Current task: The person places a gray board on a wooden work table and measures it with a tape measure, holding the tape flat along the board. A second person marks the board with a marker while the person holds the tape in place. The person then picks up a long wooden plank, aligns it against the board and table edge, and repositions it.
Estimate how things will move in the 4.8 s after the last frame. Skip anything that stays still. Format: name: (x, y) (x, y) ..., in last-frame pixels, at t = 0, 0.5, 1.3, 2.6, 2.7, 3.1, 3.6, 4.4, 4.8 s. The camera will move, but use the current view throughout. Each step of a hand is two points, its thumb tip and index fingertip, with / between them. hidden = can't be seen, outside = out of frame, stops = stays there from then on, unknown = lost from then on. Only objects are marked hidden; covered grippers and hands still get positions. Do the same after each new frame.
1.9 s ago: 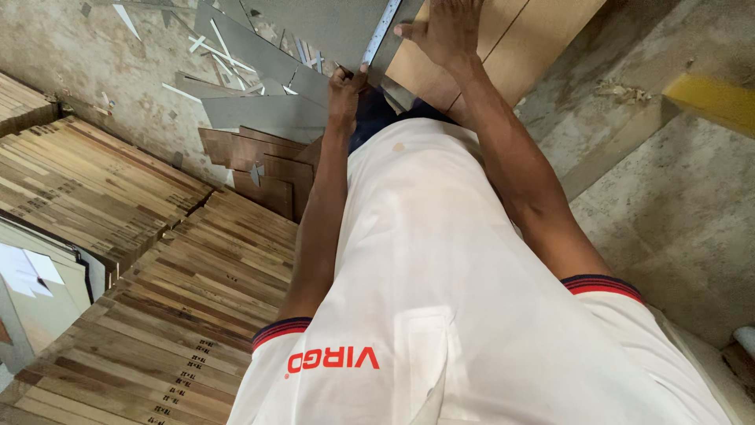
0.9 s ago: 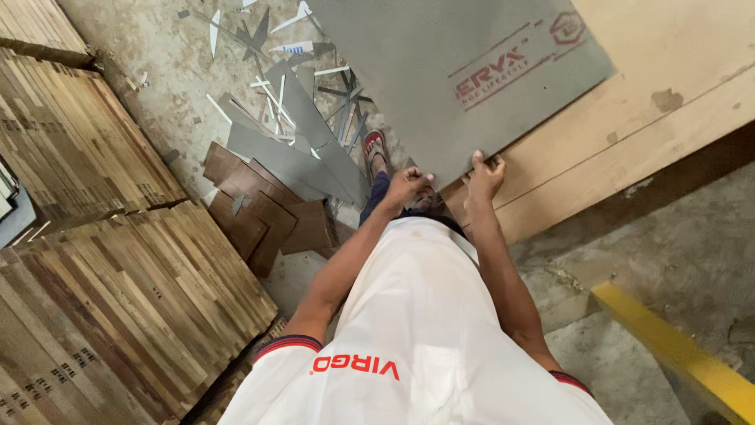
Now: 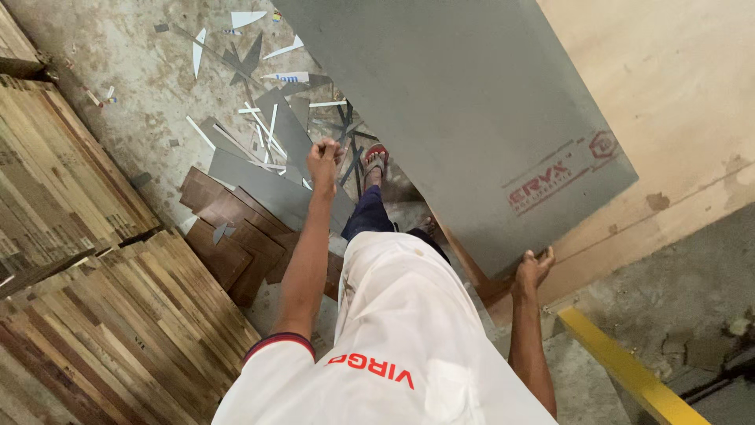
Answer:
large gray laminate board: (466, 106) (450, 84) (498, 159) (509, 261) (514, 255) (513, 243) (507, 233) (523, 256) (523, 257)
small tape measure: (332, 150) (327, 87) hidden hidden hidden (392, 264) (403, 263) (419, 261) (421, 261)
left hand: (334, 134)/(334, 135) (332, 66)/(328, 71) (351, 118)/(304, 95) (413, 278)/(397, 289) (403, 246)/(397, 241) (412, 263)/(402, 259) (426, 269)/(415, 269) (441, 259)/(433, 256) (441, 259)/(435, 249)
right hand: (530, 247)/(551, 240) (551, 249)/(543, 249) (729, 232)/outside (547, 294)/(575, 296) (550, 292)/(578, 294) (557, 264)/(585, 255) (559, 205)/(592, 186) (532, 246)/(563, 229) (530, 245)/(561, 227)

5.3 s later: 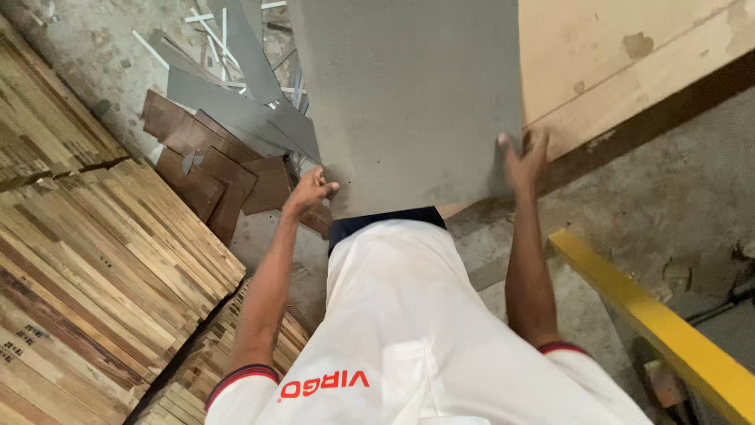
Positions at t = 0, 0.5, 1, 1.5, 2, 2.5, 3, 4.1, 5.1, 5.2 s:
large gray laminate board: (413, 94) (435, 11) outside outside outside outside outside outside outside outside
long reddish-brown wooden plank: hidden hidden hidden outside outside outside outside (406, 18) outside outside
small tape measure: hidden hidden hidden (279, 105) (251, 93) (303, 23) (322, 35) (329, 56) (342, 47) (343, 46)
left hand: (345, 180)/(331, 174) (305, 134)/(297, 125) (288, 117)/(287, 116) (279, 88)/(284, 89) (256, 72)/(260, 77) outside outside/(321, 18) (350, 38)/(328, 39) (365, 29)/(348, 32) (365, 28)/(346, 26)
right hand: (496, 128)/(551, 124) (470, 96)/(467, 124) outside/(379, 18) outside/(380, 18) outside (377, 40)/outside (405, 58)/outside (362, 29)/outside (379, 32)/outside (377, 32)/outside

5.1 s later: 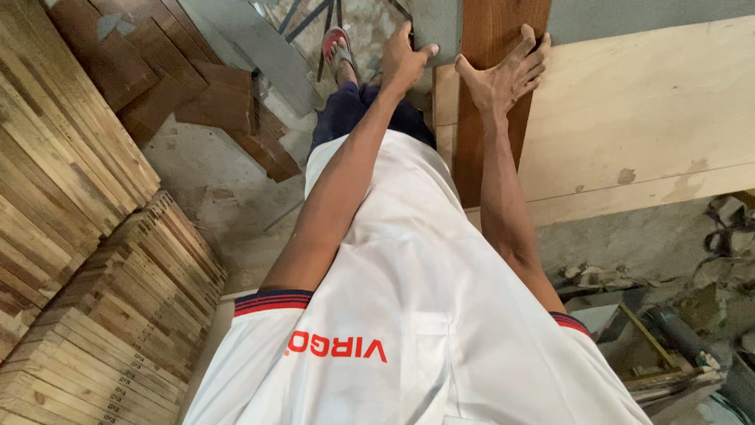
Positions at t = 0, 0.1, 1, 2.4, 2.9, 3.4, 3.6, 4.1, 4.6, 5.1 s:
long reddish-brown wooden plank: (501, 71) (500, 71) (532, 43) outside stops
small tape measure: (410, 38) (412, 38) (404, 50) (397, 55) (392, 53) (384, 47) (381, 45) (389, 28) (396, 36) (398, 46)
left hand: (444, 37)/(423, 26) (445, 36)/(424, 18) (435, 51)/(415, 35) (425, 64)/(407, 53) (419, 60)/(400, 56) (400, 57)/(405, 47) (394, 50)/(405, 38) (411, 35)/(415, 15) (424, 43)/(414, 22) (438, 54)/(403, 19)
right hand: (457, 51)/(531, 8) (456, 49)/(531, 5) (503, 10)/(534, 18) (494, 31)/(516, 41) (487, 33)/(510, 40) (492, 28)/(519, 34) (487, 29)/(512, 34) (488, 21)/(514, 29) (486, 21)/(510, 30) (483, 30)/(507, 38)

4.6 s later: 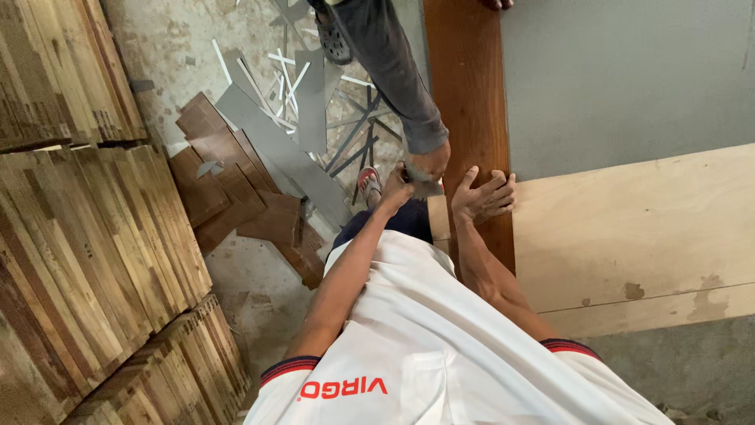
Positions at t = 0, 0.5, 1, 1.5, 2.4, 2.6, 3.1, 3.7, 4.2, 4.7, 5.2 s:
long reddish-brown wooden plank: (471, 118) (471, 118) (471, 118) (471, 118) (471, 118) (499, 218) (516, 251) (594, 344) (573, 315) (565, 317) (527, 287)
small tape measure: (406, 175) (409, 181) hidden hidden hidden hidden hidden hidden hidden (371, 308) (351, 246)
narrow gray laminate strip: hidden hidden hidden (414, 115) (393, 120) (297, 125) hidden hidden hidden hidden hidden
left hand: (428, 179)/(420, 165) (439, 186)/(413, 163) (438, 201)/(407, 166) (446, 181)/(402, 173) (410, 166)/(389, 163) (328, 199)/(304, 198) (335, 208)/(333, 203) (517, 239)/(515, 228) (366, 164)/(367, 159) (389, 321)/(396, 298) (366, 243)/(362, 239)
right hand: (475, 164)/(495, 169) (474, 169)/(494, 174) (474, 172)/(494, 176) (478, 172)/(497, 177) (471, 155)/(500, 158) (437, 193)/(496, 172) (438, 226)/(481, 215) (471, 317)/(547, 292) (474, 315)/(537, 287) (493, 313)/(548, 283) (478, 289)/(534, 267)

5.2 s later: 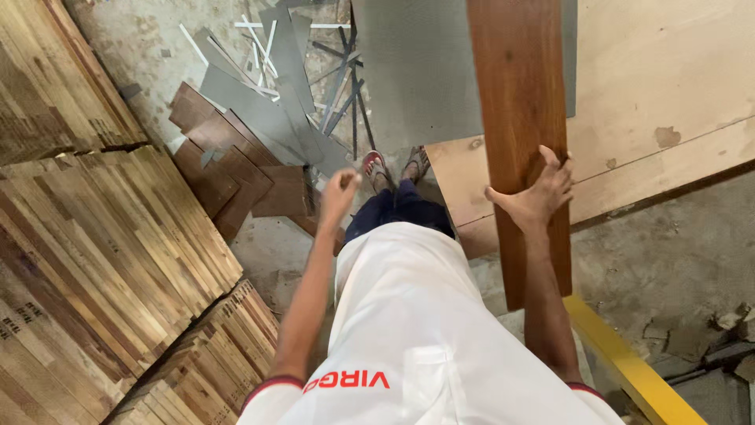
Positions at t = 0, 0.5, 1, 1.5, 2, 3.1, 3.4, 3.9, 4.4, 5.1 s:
large gray laminate board: (454, 68) (440, 94) (442, 112) (439, 119) (437, 126) (545, 95) stops
long reddish-brown wooden plank: (525, 136) (508, 133) (498, 149) (500, 154) (499, 153) (501, 154) (502, 144) (495, 135) stops
small tape measure: (348, 181) (392, 135) hidden hidden hidden hidden hidden (396, 144) stops
left hand: (363, 173)/(359, 172) (421, 121)/(405, 119) (419, 133)/(405, 131) (418, 132)/(390, 133) (418, 133)/(401, 133) (423, 130)/(404, 128) (426, 131)/(412, 132) (420, 130)/(412, 139) (415, 135)/(408, 143) (416, 135)/(413, 138)
right hand: (490, 190)/(545, 147) (479, 184)/(524, 140) (463, 170)/(506, 122) (463, 167)/(511, 120) (462, 160)/(506, 116) (461, 158)/(510, 115) (482, 126)/(516, 110) (491, 128)/(518, 118) (490, 130)/(514, 121) (490, 134)/(515, 124)

